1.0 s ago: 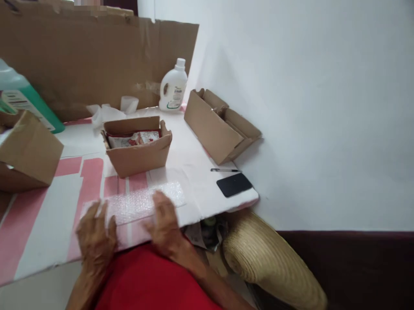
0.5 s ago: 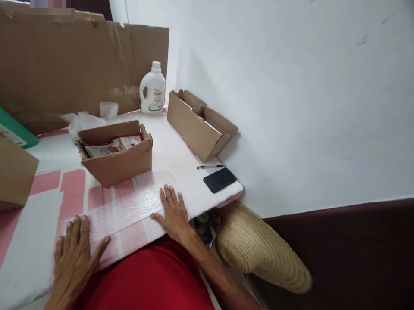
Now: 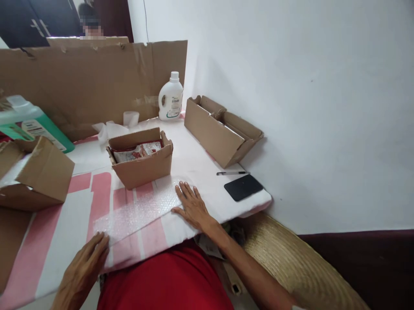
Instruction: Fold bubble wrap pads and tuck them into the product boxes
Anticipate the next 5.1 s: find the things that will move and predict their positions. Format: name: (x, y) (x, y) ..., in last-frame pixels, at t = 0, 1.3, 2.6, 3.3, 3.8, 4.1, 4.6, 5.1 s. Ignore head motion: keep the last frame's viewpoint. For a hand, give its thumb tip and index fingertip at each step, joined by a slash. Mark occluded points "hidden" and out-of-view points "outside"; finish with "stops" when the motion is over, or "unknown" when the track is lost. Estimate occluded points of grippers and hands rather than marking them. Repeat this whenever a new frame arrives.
long bubble wrap strip: (139, 213) (171, 199) (167, 201) (185, 199) (175, 199) (174, 203) (177, 198) (178, 182)
left hand: (101, 254)/(109, 240) (167, 220)/(171, 206) (149, 216)/(159, 213) (179, 191)/(184, 191) (174, 193)/(180, 184) (176, 209)/(178, 191) (176, 210)/(174, 188) (167, 189)/(176, 184)
right hand: (172, 208)/(175, 187) (178, 196)/(179, 204) (171, 208)/(173, 183) (195, 199)/(193, 189) (170, 213)/(175, 193) (176, 216)/(178, 189) (177, 218)/(178, 191) (186, 190)/(180, 189)

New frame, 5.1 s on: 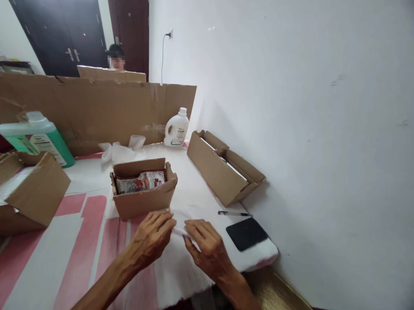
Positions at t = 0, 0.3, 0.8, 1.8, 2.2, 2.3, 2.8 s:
long bubble wrap strip: (179, 223) (152, 167) (148, 181) (149, 190) stops
cardboard box with snack packets: (144, 189) (144, 189) (144, 189) (186, 193) (161, 193) (164, 192) outside
left hand: (166, 229)/(177, 224) (142, 177)/(151, 168) (144, 187)/(146, 190) (151, 233)/(138, 210) (133, 241)/(118, 221) (134, 236)/(122, 219) (75, 208)/(80, 201)
right hand: (186, 234)/(181, 231) (163, 182)/(159, 177) (148, 178)/(155, 190) (218, 191)/(207, 183) unknown

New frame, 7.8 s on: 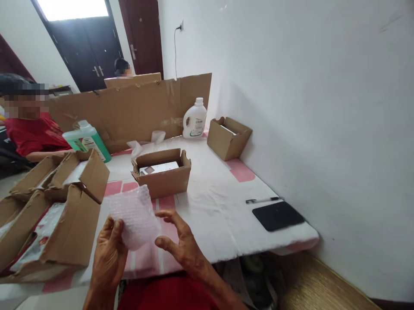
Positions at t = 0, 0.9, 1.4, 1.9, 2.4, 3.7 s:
pinkish bubble wrap sheet: (134, 216) (138, 225) (159, 218) (169, 241) (166, 233) (170, 229)
left hand: (121, 218)/(123, 216) (140, 243)/(133, 236) (135, 227)/(127, 215) (161, 239)/(166, 234) (170, 246)/(169, 222) (171, 241)/(168, 215)
right hand: (152, 239)/(155, 217) (152, 227)/(157, 218) (172, 216)/(166, 219) (150, 280)/(156, 270) (175, 236)/(176, 221) (181, 215)/(182, 202)

